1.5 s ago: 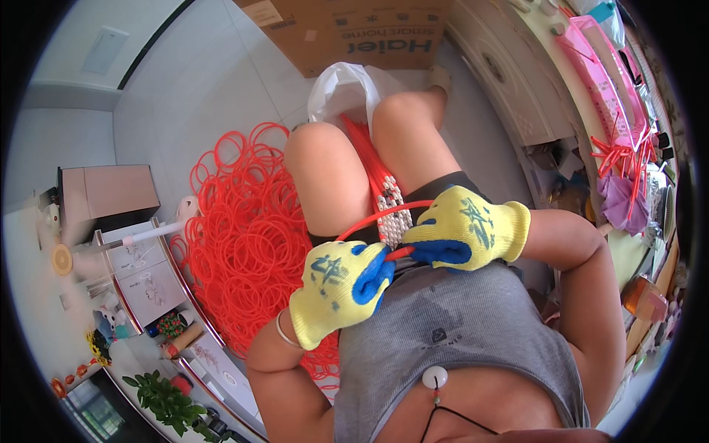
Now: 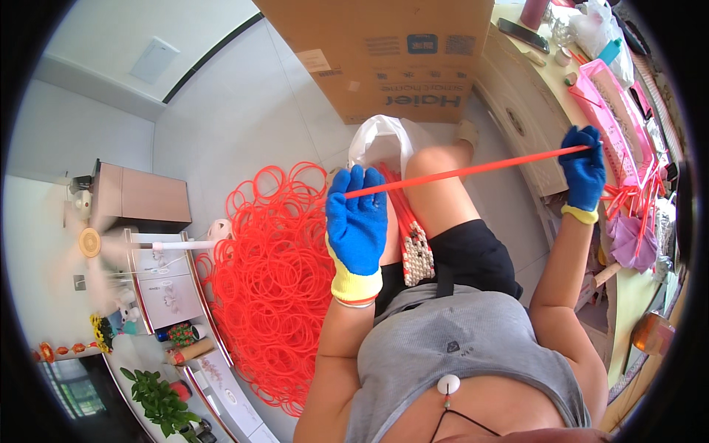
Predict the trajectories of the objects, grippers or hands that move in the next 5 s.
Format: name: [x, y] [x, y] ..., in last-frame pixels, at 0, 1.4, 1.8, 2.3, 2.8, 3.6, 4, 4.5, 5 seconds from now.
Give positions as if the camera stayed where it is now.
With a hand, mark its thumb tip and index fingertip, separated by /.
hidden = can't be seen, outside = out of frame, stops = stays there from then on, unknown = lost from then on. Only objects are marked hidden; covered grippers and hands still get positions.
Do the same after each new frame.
red plastic tube: [468, 171] [419, 243] [408, 246] [406, 249] [254, 272] hidden hidden hidden hidden
red plastic tube: hidden hidden hidden hidden hidden [497, 157] [422, 177] [413, 204] [418, 239]
left hand: [331, 204]/[343, 176] [409, 295]/[407, 285] [394, 288]/[394, 277] [398, 295]/[396, 286] [243, 302]/[232, 296] [372, 199]/[395, 180] [296, 212]/[300, 187] [229, 246]/[253, 265] [395, 288]/[403, 268]
right hand: [598, 144]/[596, 130] [458, 298]/[439, 290] [447, 280]/[425, 262] [449, 293]/[430, 287] [426, 227]/[410, 217] [640, 136]/[635, 113] [559, 140]/[553, 124] [541, 117]/[540, 113] [461, 281]/[444, 265]

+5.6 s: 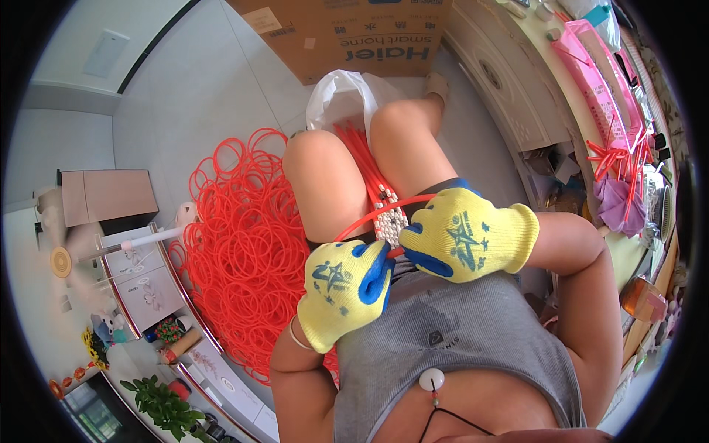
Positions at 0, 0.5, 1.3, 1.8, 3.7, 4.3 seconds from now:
red plastic tube: [383, 208] [376, 220] [312, 164] [375, 243] [423, 248] [218, 232]
left hand: [378, 267]/[384, 246] [365, 259]/[369, 243] [280, 232]/[309, 226] [351, 265]/[354, 247] [340, 299]/[344, 280] [247, 323]/[252, 320]
right hand: [424, 263]/[405, 242] [425, 252]/[400, 236] [384, 173]/[348, 152] [403, 253]/[367, 228] [574, 222]/[552, 220] [516, 281]/[449, 224]

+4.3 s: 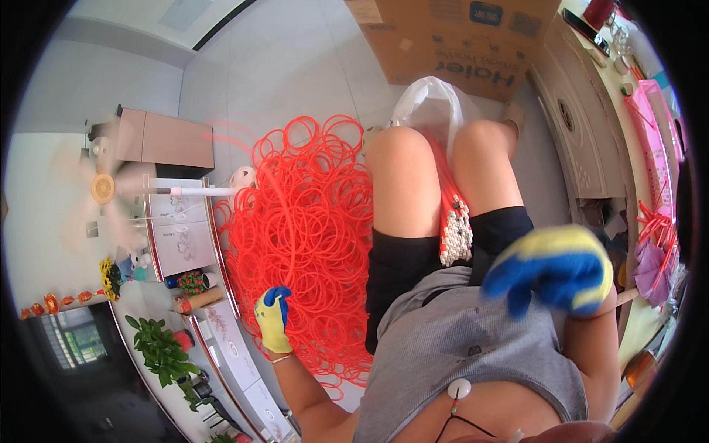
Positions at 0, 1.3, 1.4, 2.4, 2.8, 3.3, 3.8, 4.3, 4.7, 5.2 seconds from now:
red plastic tube: [282, 199] [644, 192] [651, 196] hidden hidden hidden hidden hidden hidden hidden
red plastic tube: hidden hidden hidden hidden hidden hidden [583, 145] [514, 135] [506, 142] [479, 143]
left hand: [283, 293]/[290, 291] [541, 213]/[545, 213] [560, 215]/[562, 217] [400, 182]/[408, 175] [383, 214]/[389, 201] [388, 226]/[391, 212] [435, 210]/[458, 199] [341, 162]/[353, 136] [339, 165]/[346, 143] [315, 165]/[318, 134]

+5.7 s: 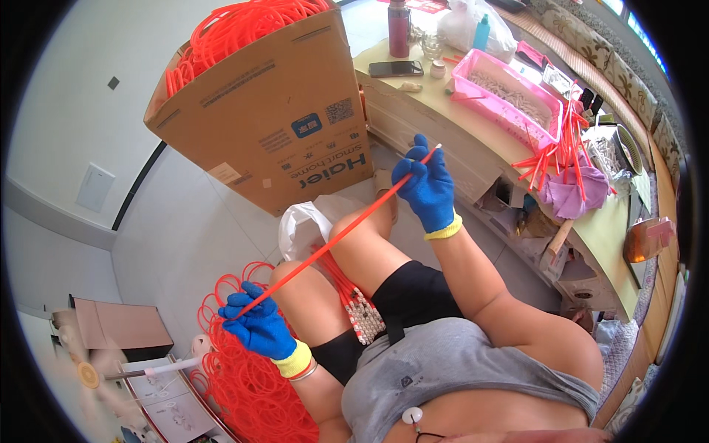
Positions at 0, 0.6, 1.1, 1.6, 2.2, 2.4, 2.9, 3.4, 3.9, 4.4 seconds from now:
red plastic tube: [337, 239] [344, 313] [346, 302] [348, 305] [348, 312] [349, 318] [344, 318] [305, 304] hidden hidden
left hand: [226, 326]/[221, 312] [312, 416]/[322, 402] [357, 365]/[350, 350] [359, 362]/[354, 349] [356, 364]/[350, 350] [359, 372]/[354, 358] [352, 363]/[347, 350] [274, 359]/[293, 359] [246, 396]/[249, 389] [336, 322]/[363, 303]
right hand: [442, 149]/[418, 137] [479, 280]/[441, 291] [398, 348]/[374, 331] [403, 344]/[376, 329] [399, 339]/[373, 331] [401, 351]/[373, 338] [391, 344]/[360, 334] [358, 297]/[326, 280] [360, 301]/[345, 303] [504, 68]/[478, 42]

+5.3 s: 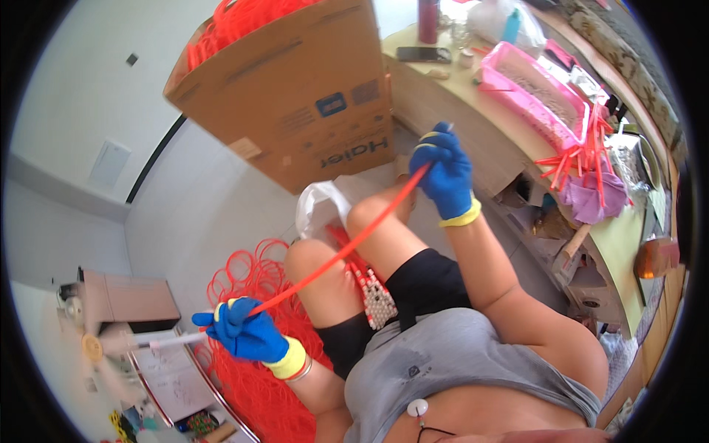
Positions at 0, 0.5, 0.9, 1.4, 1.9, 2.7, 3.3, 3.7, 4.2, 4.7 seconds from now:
red plastic tube: [338, 257] [364, 294] [364, 295] [357, 306] [343, 308] hidden hidden hidden hidden hidden
red plastic tube: hidden hidden hidden hidden hidden hidden [360, 206] [398, 214] [325, 269] [355, 300]
left hand: [203, 325]/[204, 329] [363, 358]/[360, 342] [366, 351]/[366, 335] [359, 343]/[359, 328] [349, 346]/[346, 331] [300, 337]/[294, 326] [334, 331]/[339, 313] [299, 283]/[308, 255] [203, 326]/[204, 331] [351, 355]/[347, 340]
right hand: [456, 131]/[450, 129] [421, 326]/[398, 317] [412, 337]/[391, 329] [402, 325]/[375, 319] [393, 328]/[360, 322] [378, 287]/[359, 292] [399, 168]/[367, 153] [548, 104]/[543, 87] [459, 127]/[459, 118] [419, 305]/[401, 300]

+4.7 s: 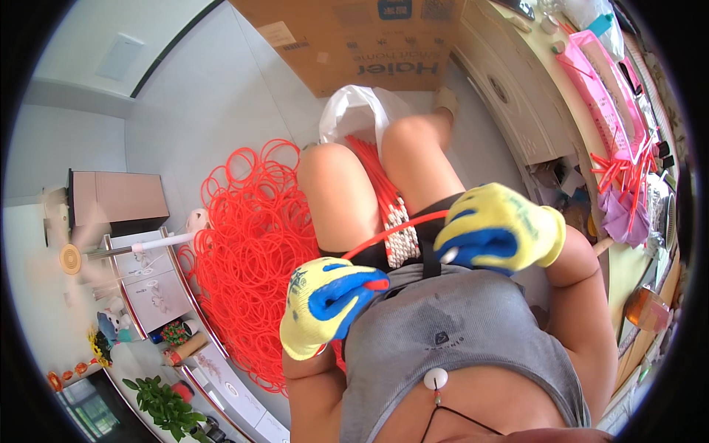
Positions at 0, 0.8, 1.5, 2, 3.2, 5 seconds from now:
red plastic tube: [393, 229] [407, 223] [395, 233] [391, 246] hidden hidden
red plastic tube: hidden hidden hidden hidden [489, 94] [404, 226]
left hand: [371, 297]/[371, 277] [391, 295]/[402, 268] [385, 285]/[392, 264] [387, 291]/[396, 274] [366, 246]/[382, 222] [391, 289]/[396, 272]
right hand: [467, 257]/[449, 244] [446, 280]/[427, 261] [441, 272]/[418, 254] [437, 286]/[416, 281] [630, 65]/[624, 40] [444, 282]/[429, 260]

